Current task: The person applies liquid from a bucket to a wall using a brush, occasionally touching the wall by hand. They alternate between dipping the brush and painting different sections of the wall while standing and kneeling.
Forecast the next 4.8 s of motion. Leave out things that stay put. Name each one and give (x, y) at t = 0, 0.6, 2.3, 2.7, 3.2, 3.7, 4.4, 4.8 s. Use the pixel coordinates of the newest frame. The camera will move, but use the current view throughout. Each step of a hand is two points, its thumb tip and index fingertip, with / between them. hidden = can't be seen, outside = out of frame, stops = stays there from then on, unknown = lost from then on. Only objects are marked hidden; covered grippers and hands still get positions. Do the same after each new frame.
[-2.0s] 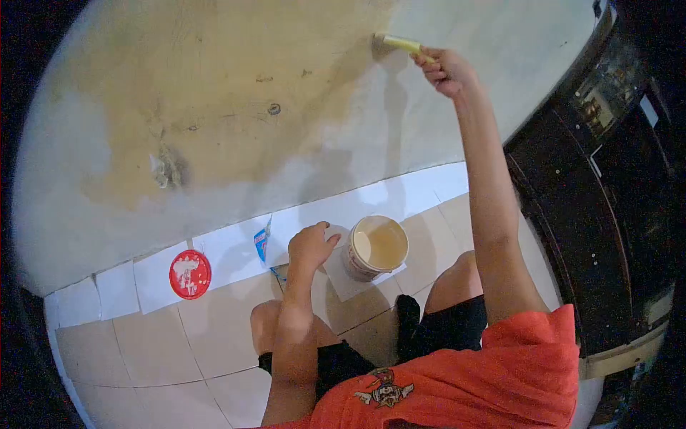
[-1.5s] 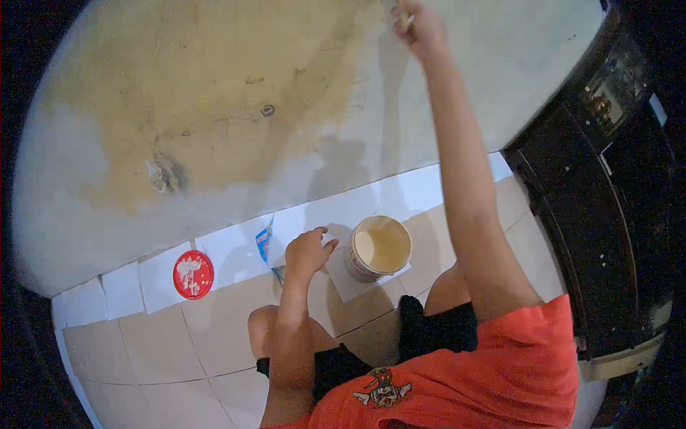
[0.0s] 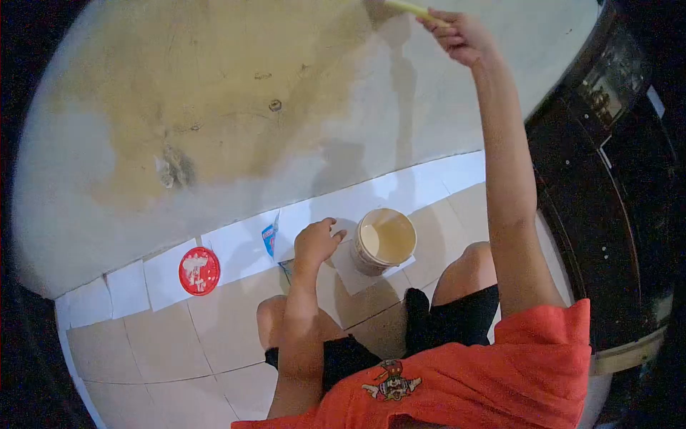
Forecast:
wide paintbrush with yellow handle: (399, 5) outside hidden (384, 89) (378, 167) (388, 82) (423, 2) (377, 119)
right hand: (436, 8)/(425, 17) (403, 25)/(394, 32) outside/(446, 1) (386, 116)/(382, 118) (381, 175)/(379, 183) (407, 82)/(403, 89) (428, 29)/(417, 28) (381, 140)/(377, 145)

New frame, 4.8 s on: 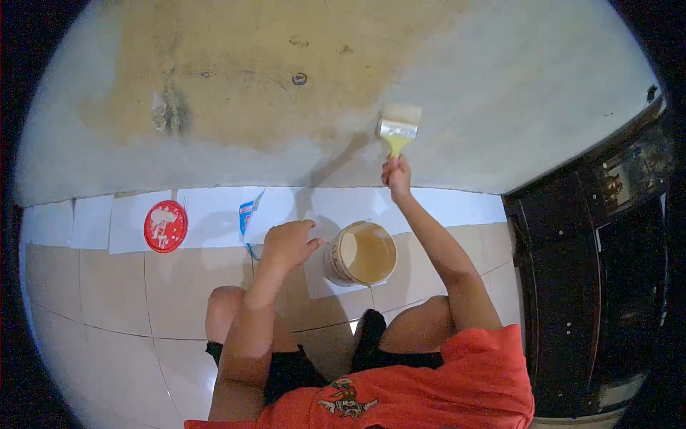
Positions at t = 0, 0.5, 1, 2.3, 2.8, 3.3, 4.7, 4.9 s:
wide paintbrush with yellow handle: (398, 131) (382, 174) (441, 84) (398, 201) (438, 150) (416, 144) (387, 116) (386, 139)
right hand: (395, 154)/(388, 158) (386, 181)/(381, 189) (455, 98)/(443, 105) (402, 210)/(399, 215) (438, 158)/(431, 168) (414, 166)/(406, 168) (387, 154)/(382, 150) (389, 165)/(390, 161)

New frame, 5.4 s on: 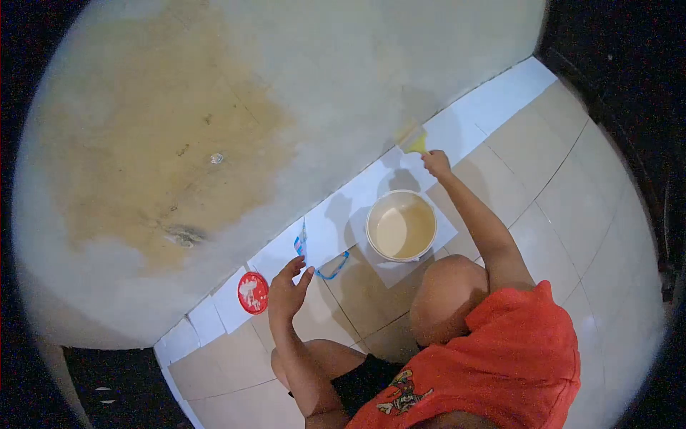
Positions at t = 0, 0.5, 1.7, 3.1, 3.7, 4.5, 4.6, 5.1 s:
wide paintbrush with yellow handle: (414, 139) (366, 127) (323, 109) (354, 125) (404, 153) (379, 117) (397, 174) (414, 229)
left hand: (312, 270)/(301, 258) (317, 262)/(306, 250) (306, 267)/(298, 255) (307, 267)/(299, 257) (313, 263)/(305, 254) (322, 257)/(314, 245) stops
right hand: (423, 153)/(426, 157) (394, 139)/(396, 143) (344, 119)/(346, 131) (371, 141)/(369, 141) (413, 161)/(417, 167) (422, 121)/(426, 122) (429, 166)/(435, 161) (407, 212)/(408, 208)

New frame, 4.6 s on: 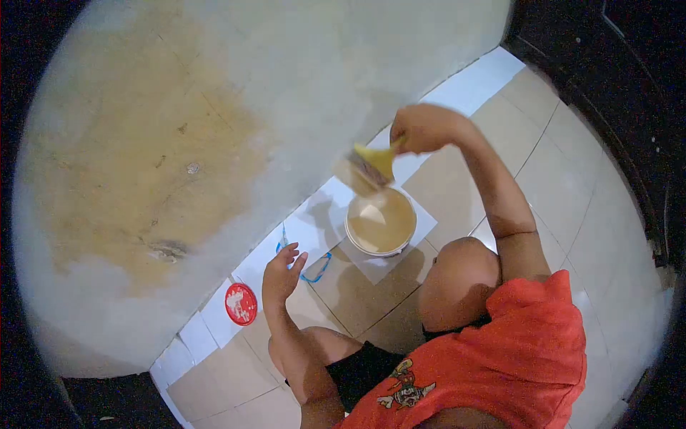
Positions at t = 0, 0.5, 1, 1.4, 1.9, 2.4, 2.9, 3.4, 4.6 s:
wide paintbrush with yellow handle: (371, 166) (393, 221) (391, 223) (388, 200) (394, 204) (395, 212) (403, 212) (398, 153) (368, 70)
right hand: (401, 155)/(407, 150) (385, 204)/(385, 201) (383, 213)/(381, 207) (414, 193)/(412, 188) (433, 207)/(427, 198) (438, 215)/(430, 206) (434, 216)/(431, 216) (423, 172)/(421, 177) (386, 84)/(386, 88)

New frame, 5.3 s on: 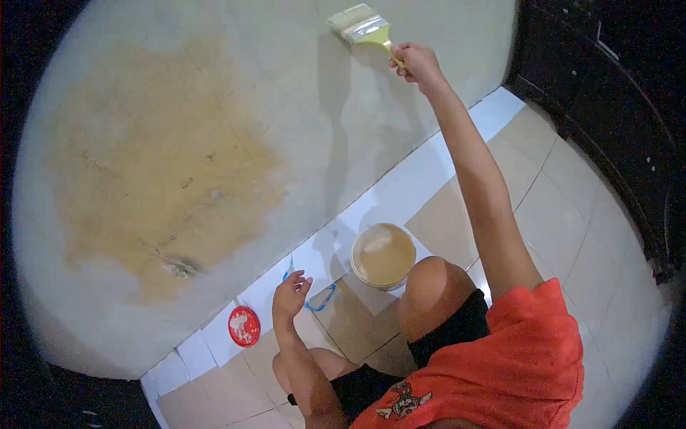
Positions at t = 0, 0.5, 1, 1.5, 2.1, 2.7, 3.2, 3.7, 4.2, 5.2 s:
wide paintbrush with yellow handle: (367, 29) (375, 126) (349, 32) (352, 77) (381, 112) (365, 30) (403, 146) (381, 22) (390, 121) (374, 9)
right hand: (395, 50)/(391, 59) (391, 141)/(391, 144) (372, 42)/(374, 49) (372, 94)/(371, 97) (394, 119)/(396, 127) (387, 48)/(385, 52) (415, 157)/(416, 161) (403, 41)/(402, 49) (401, 136)/(403, 138) (391, 17)/(391, 23)

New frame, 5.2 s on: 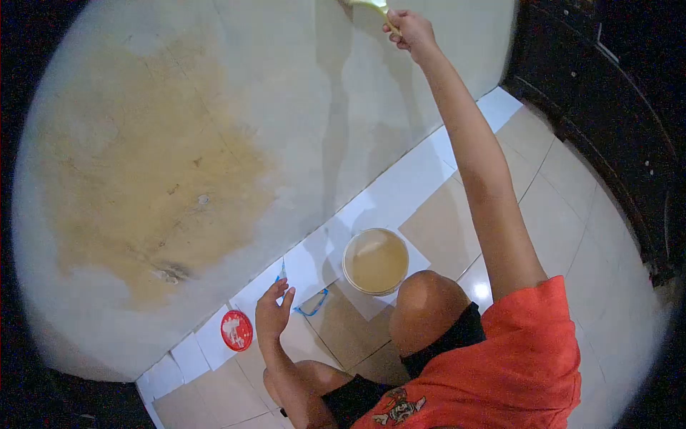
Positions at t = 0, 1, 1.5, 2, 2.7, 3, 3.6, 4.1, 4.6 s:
wide paintbrush with yellow handle: (371, 4) (360, 114) (345, 73) (369, 145) (375, 164) (345, 130) (353, 152) (371, 177) (382, 131)
left hand: (292, 291)/(284, 281) (291, 289)/(283, 280) (290, 291)/(283, 282) (289, 299)/(281, 291) (295, 293)/(288, 287) (293, 290)/(286, 282) (284, 300)/(276, 293) (283, 302)/(276, 295) (288, 290)/(280, 282)
right hand: (389, 13)/(388, 19) (375, 122)/(378, 130) (362, 93)/(365, 96) (379, 161)/(382, 162) (387, 176)/(391, 179) (363, 146)/(367, 149) (365, 170)/(368, 168) (383, 191)/(386, 191) (391, 133)/(392, 139)

